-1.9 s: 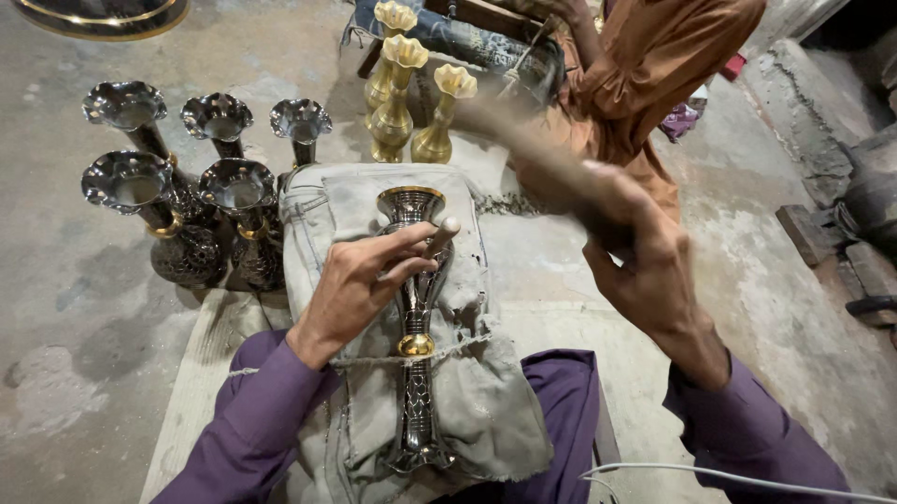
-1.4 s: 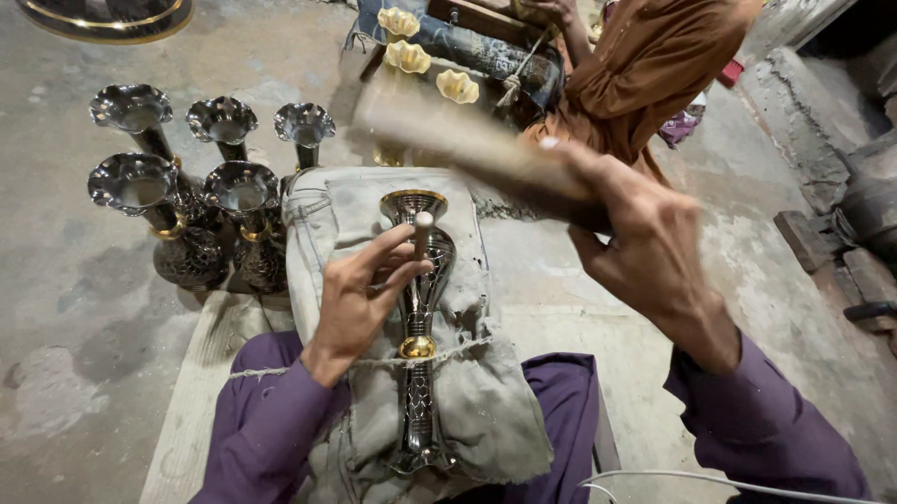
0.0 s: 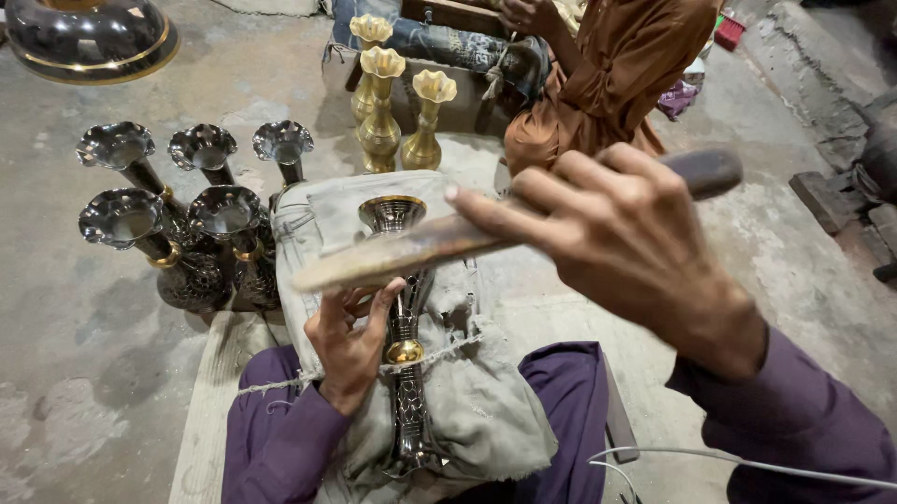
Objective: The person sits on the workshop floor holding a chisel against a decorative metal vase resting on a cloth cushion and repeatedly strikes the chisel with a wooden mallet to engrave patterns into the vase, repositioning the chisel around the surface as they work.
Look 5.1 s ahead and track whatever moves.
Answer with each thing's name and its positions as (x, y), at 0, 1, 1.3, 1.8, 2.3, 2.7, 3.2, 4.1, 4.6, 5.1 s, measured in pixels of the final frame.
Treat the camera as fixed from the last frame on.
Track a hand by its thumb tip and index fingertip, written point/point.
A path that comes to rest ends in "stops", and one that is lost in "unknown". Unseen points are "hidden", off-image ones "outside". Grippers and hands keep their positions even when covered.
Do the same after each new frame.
wooden mallet stick: (512, 224) (507, 225) (535, 234) (611, 293) (503, 245) (486, 138) (406, 165) (427, 456) (453, 431) (583, 306)
small engraving chisel: hidden (424, 252) (447, 257) (458, 284) (378, 246) (379, 249) (367, 251) (354, 344) (371, 341) (393, 235)
left hand: (391, 286)/(364, 260) (414, 279)/(418, 241) (429, 287)/(444, 246) (434, 300)/(459, 270) (391, 274)/(380, 232) (391, 278)/(378, 237) (385, 276)/(365, 239) (380, 363)/(349, 329) (391, 362)/(371, 327) (399, 278)/(394, 223)
right hand: (521, 214)/(474, 196) (550, 239)/(523, 196) (555, 274)/(562, 228) (555, 299)/(572, 280) (551, 287)/(531, 232) (549, 211)/(533, 134) (482, 186)/(447, 127) (469, 476)/(439, 430) (429, 476)/(408, 459) (482, 365)/(500, 354)

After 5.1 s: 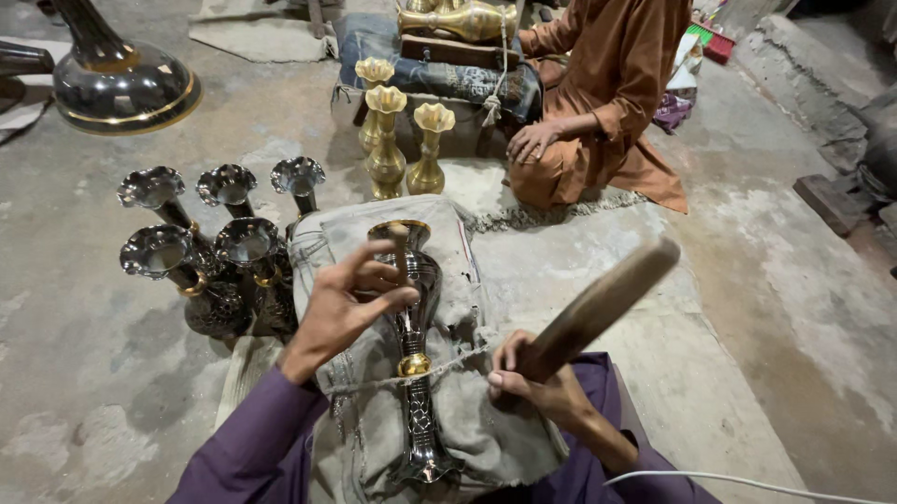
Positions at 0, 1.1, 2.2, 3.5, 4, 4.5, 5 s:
wooden mallet stick: (589, 316) (507, 293) (503, 251) (445, 217) (478, 250) (513, 291) (524, 293)
small engraving chisel: (401, 256) (446, 299) (413, 274) (396, 270) (428, 278) (446, 300) (457, 287)
left hand: (408, 296)/(402, 245) (427, 317)/(454, 287) (411, 303)/(413, 260) (408, 300)/(394, 260) (416, 307)/(425, 269) (424, 322)/(444, 287) (438, 311)/(458, 275)
right hand: (493, 379)/(510, 367) (560, 343)/(555, 298) (574, 291)/(546, 235) (515, 231)/(478, 201) (557, 279)/(534, 239) (563, 318)/(564, 296) (539, 340)/(540, 293)

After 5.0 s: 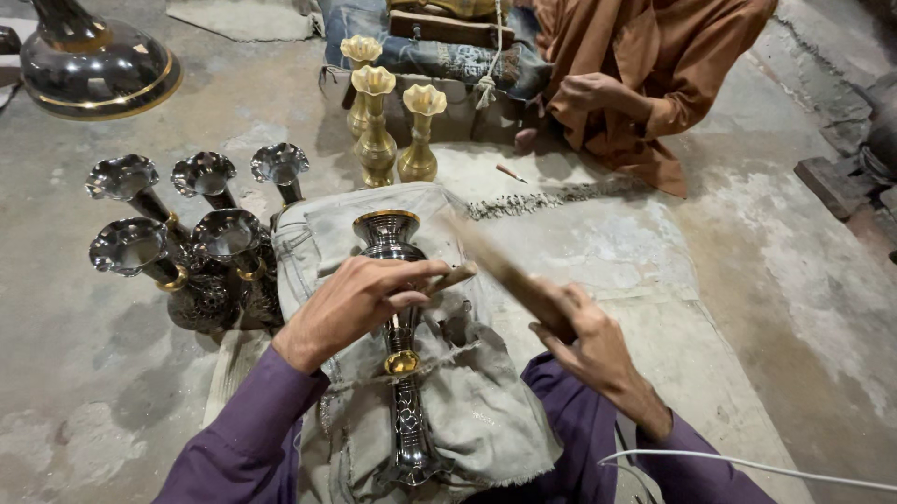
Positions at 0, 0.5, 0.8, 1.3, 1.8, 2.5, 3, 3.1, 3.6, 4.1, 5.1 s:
wooden mallet stick: (519, 283) (562, 277) (504, 269) (482, 236) (431, 196) (464, 224) (473, 229) (528, 202) (582, 244) (612, 229) (521, 279)
small engraving chisel: (448, 279) (449, 289) (444, 280) (415, 267) (378, 276) (396, 268) (436, 264) (442, 271) (419, 254) (447, 266) (466, 291)
left hand: (430, 304)/(450, 265) (421, 304)/(453, 269) (423, 301)/(446, 268) (407, 293)/(412, 253) (395, 294)/(374, 260) (401, 293)/(389, 257) (421, 292)/(434, 256) (428, 302)/(437, 260) (406, 287)/(420, 239) (431, 295)/(448, 249) (429, 301)/(465, 278)
right hand: (534, 330)/(535, 282) (548, 319)/(554, 290) (550, 296)/(554, 272) (550, 263)/(528, 228) (524, 223)/(490, 168) (521, 215)/(482, 192) (545, 260)/(520, 230) (521, 270)/(523, 244) (546, 291)/(558, 271) (559, 284)/(571, 264) (526, 314)/(530, 295)

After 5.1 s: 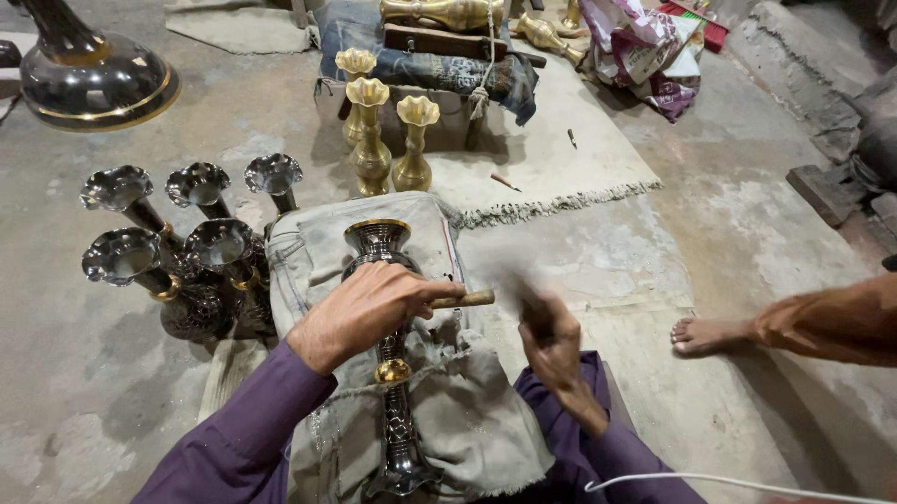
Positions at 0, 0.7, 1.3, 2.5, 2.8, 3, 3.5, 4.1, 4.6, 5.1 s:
wooden mallet stick: (516, 287) (525, 258) (505, 243) (482, 238) (465, 230) (485, 248) (520, 254) (523, 261) (509, 279) (514, 288)
small engraving chisel: (460, 300) (426, 275) (400, 266) (393, 281) (399, 276) (404, 281) (426, 266) (442, 275) (454, 283) (457, 288)
left hand: (423, 309)/(458, 287) (408, 295)/(422, 265) (395, 296)/(396, 258) (398, 304)/(383, 269) (401, 300)/(391, 263) (403, 302)/(395, 264) (413, 297)/(418, 255) (427, 303)/(438, 264) (433, 305)/(453, 270) (424, 299)/(458, 274)
right hand: (521, 322)/(525, 304) (545, 288)/(531, 253) (560, 258)/(533, 223) (543, 239)/(510, 212) (534, 240)/(507, 213) (548, 253)/(517, 222) (575, 286)/(552, 248) (540, 305)/(538, 283) (524, 328)/(523, 306) (527, 336)/(521, 316)

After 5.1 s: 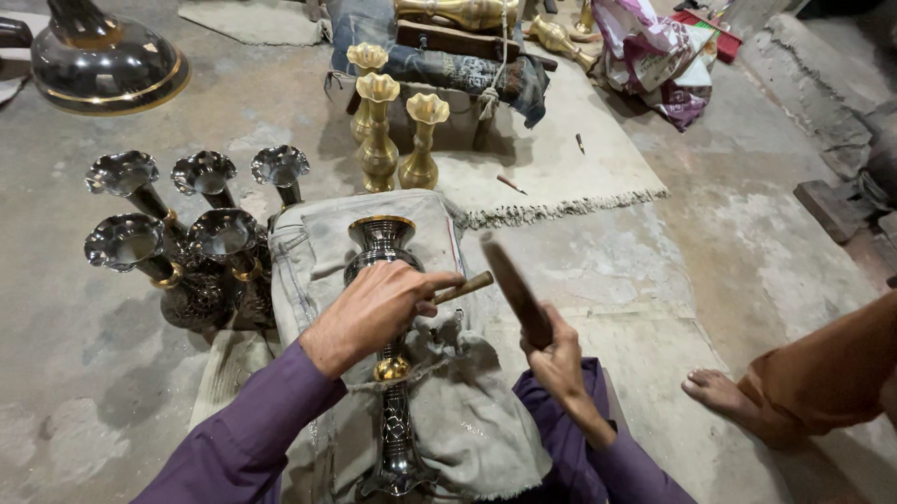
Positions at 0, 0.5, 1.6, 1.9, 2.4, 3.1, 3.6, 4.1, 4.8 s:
wooden mallet stick: (516, 291) (523, 300) (546, 228) (490, 240) (449, 219) (478, 218) (502, 248) (522, 304) (510, 252)
small engraving chisel: (460, 288) (459, 296) (416, 277) (418, 277) (390, 269) (398, 268) (406, 270) (433, 301) (417, 270)
left hand: (426, 298)/(461, 274) (433, 313)/(459, 281) (403, 301)/(418, 263) (402, 301)/(412, 263) (385, 300)/(386, 248) (396, 295)/(392, 252) (401, 299)/(401, 255) (413, 313)/(439, 286) (402, 299)/(415, 259)
right hand: (527, 339)/(522, 320) (521, 342)/(524, 332) (560, 277)/(575, 221) (547, 283)/(532, 230) (529, 252)/(484, 194) (546, 259)/(511, 192) (545, 257)/(522, 216) (558, 301)/(561, 269) (553, 297)/(544, 241)

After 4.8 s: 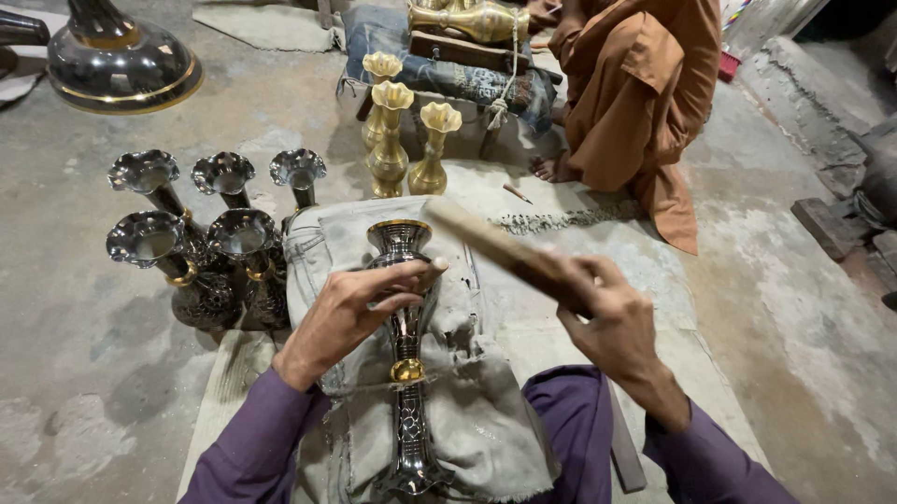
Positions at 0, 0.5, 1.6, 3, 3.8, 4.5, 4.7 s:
wooden mallet stick: (519, 259) (529, 259) (402, 474) (537, 265) (507, 280) (468, 190) (428, 202)
small engraving chisel: (429, 274) (420, 273) (376, 358) (444, 277) (450, 286) (404, 268) (393, 270)
left hand: (413, 303)/(427, 264) (410, 299)/(415, 258) (397, 376)/(376, 347) (424, 302)/(446, 262) (427, 304)/(448, 271) (406, 293)/(399, 257) (404, 293)/(391, 258)
right hand: (560, 304)/(554, 250) (566, 272)/(543, 234) (454, 482)/(446, 441) (531, 344)/(549, 305) (561, 332)/(572, 289) (551, 273)/(519, 199) (534, 259)/(498, 194)

